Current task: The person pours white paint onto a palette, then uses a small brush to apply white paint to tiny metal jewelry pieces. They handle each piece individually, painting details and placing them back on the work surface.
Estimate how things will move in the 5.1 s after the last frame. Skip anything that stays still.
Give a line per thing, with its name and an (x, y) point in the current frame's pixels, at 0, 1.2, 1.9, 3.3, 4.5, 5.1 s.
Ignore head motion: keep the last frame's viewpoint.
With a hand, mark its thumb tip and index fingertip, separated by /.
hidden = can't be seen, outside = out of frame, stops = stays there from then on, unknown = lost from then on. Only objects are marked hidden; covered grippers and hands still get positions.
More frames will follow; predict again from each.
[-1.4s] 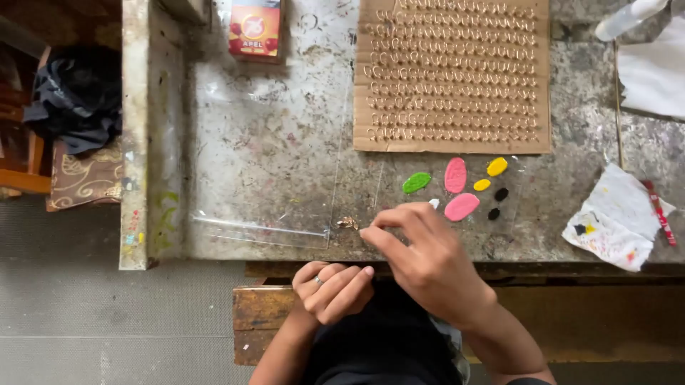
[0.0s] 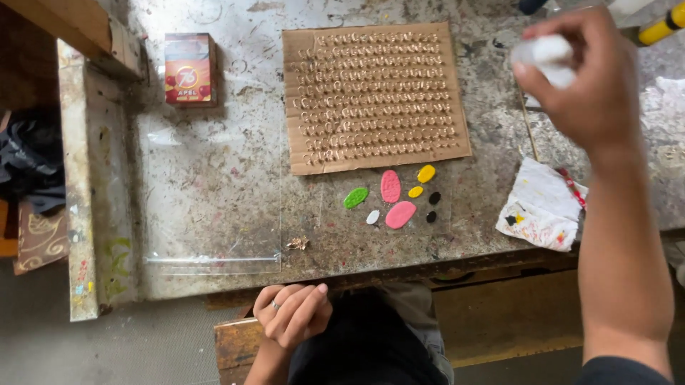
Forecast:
clear dropper bottle: (535, 58) (471, 236) (379, 308) (358, 280) (361, 177) (354, 183)
white pointed dropper cap: (552, 49) (462, 231) (350, 315) (296, 305) (311, 294) (309, 292)
left hand: (318, 295)/(322, 288) (361, 279)/(355, 254) (370, 330)/(356, 304) (302, 311)/(311, 302) (337, 311)/(326, 297) (337, 311)/(326, 297)
right hand: (518, 61)/(545, 32) (462, 244)/(491, 217) (404, 309)/(395, 313) (397, 281)/(382, 278) (356, 195)/(355, 171) (352, 195)/(349, 183)

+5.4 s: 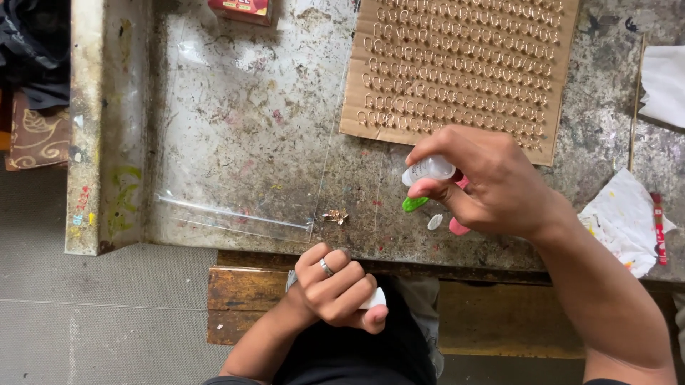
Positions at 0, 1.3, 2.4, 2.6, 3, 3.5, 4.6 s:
clear dropper bottle: (430, 170) (435, 161) (431, 162) (432, 162) (435, 162) (434, 161) (463, 158)
right hand: (417, 181)/(414, 169) (420, 170)/(418, 156) (418, 169)/(414, 157) (418, 173)/(415, 158) (418, 177)/(420, 159) (418, 182)/(418, 157) (439, 165)/(437, 148)

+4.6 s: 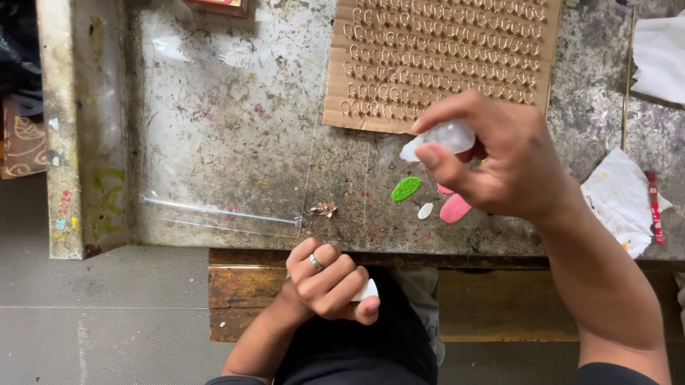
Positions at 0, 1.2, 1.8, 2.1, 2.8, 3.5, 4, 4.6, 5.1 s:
clear dropper bottle: (442, 140) (395, 310) (419, 314) (435, 323) outside outside stops
white pointed dropper cap: hidden (363, 305) (403, 315) (427, 324) outside outside stops
white paint bottle: hidden hidden hidden hidden hidden hidden hidden (564, 159) (388, 259)
white round screw cap: hidden hidden hidden hidden hidden hidden hidden (607, 164) (414, 255)
left hand: (372, 303)/(354, 279) (359, 321)/(360, 291) (386, 314)/(408, 304) (415, 324)/(423, 308) (397, 289)/(396, 281) (398, 281)/(397, 273) (396, 282)/(392, 273) (390, 293)/(388, 278) (399, 275)/(377, 241)
right hand: (424, 151)/(423, 133) (395, 321)/(396, 316) (429, 326)/(401, 309) (432, 337)/(414, 309) outside unknown

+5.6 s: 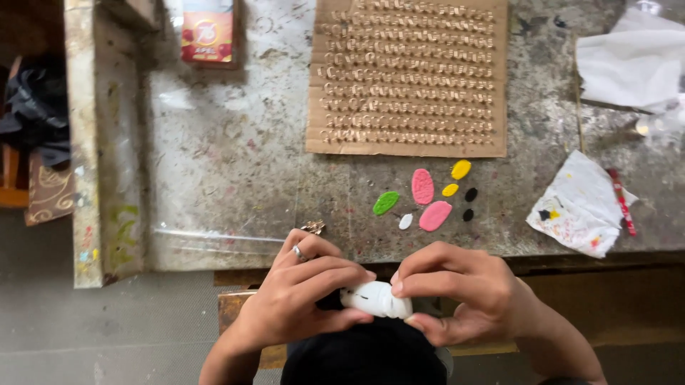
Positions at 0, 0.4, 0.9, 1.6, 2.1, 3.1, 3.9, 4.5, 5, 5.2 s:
white paint bottle: (370, 298) (359, 277) (359, 251) (354, 229) (341, 205) (344, 194) (341, 193) (334, 187) stops
white round screw cap: (400, 303) (522, 185) stops
small red paintbrush: (622, 201) (622, 201) (622, 201) (636, 190) (653, 193) (388, 208) (395, 205) (445, 197) (427, 194) (421, 197)
left hand: (373, 316)/(366, 274) (362, 293)/(352, 256) (360, 267)/(353, 226) (354, 231)/(344, 209) (345, 212)/(331, 189) (334, 197)/(335, 177) (340, 196)/(333, 177) (335, 192)/(321, 171) (328, 190)/(317, 171) (326, 193)/(317, 172)
right hand: (412, 318)/(400, 290) (513, 198)/(546, 180) (610, 199)/(616, 193) (644, 212)/(650, 208) (654, 221)/(636, 233) (370, 210)/(378, 198) (380, 210)/(390, 197) (449, 196)/(455, 192) (419, 198)/(435, 192) (412, 203)/(426, 196)

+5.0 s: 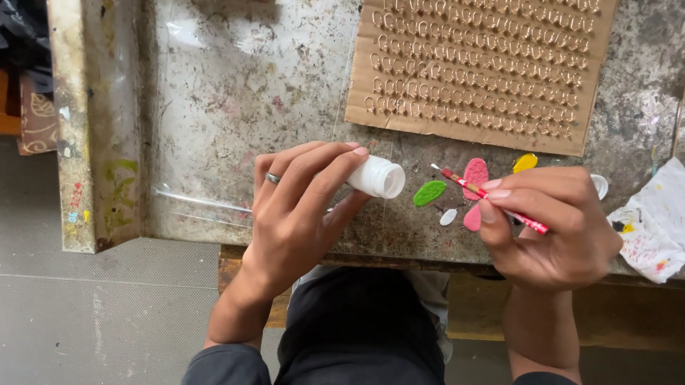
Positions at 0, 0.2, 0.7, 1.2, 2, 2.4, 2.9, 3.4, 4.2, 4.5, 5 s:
white paint bottle: (376, 176) (376, 178) (376, 178) (375, 178) (377, 184) (381, 189) (381, 190) (380, 186) (378, 192) (374, 203) (369, 268)
small red paintbrush: (490, 198) (482, 200) (480, 200) (477, 200) (484, 237) (442, 225) (445, 222) (482, 226) (501, 209) (487, 206) (478, 206)
left hand: (370, 179)/(361, 154) (368, 182)/(361, 155) (365, 183)/(361, 156) (363, 182)/(360, 156) (362, 185)/(367, 159) (363, 187)/(372, 165) (363, 185)/(373, 165) (366, 188)/(368, 159) (365, 186)/(363, 163) (367, 202)/(358, 173) (372, 269)/(356, 248)
right hand: (481, 203)/(504, 198) (472, 207)/(491, 202) (469, 206)/(490, 200) (471, 202)/(491, 199) (482, 239)/(501, 235) (433, 221)/(440, 216) (431, 217)/(439, 215) (480, 224)/(500, 225) (503, 209)/(522, 210) (485, 207)/(503, 206) (476, 210)/(493, 208)

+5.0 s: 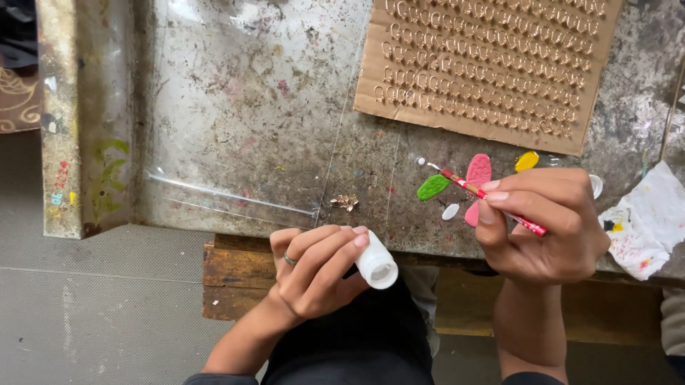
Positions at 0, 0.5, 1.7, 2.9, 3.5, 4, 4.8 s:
white round screw cap: (595, 186) (595, 186) (595, 186) (595, 186) (592, 187) (431, 248) hidden
small red paintbrush: (487, 199) (474, 192) outside (658, 277) (607, 196) (447, 260) (376, 286)
left hand: (376, 261)/(361, 239) (372, 257)/(360, 235) (365, 243)/(360, 234) (379, 252)/(359, 233) (374, 247)/(361, 231) (379, 247)/(360, 230) (367, 253)/(358, 234)
right hand: (485, 203)/(501, 201) (467, 199)/(484, 194) outside (671, 287)/outside (565, 201)/(619, 176) (429, 263)/(446, 230) (379, 295)/(354, 271)

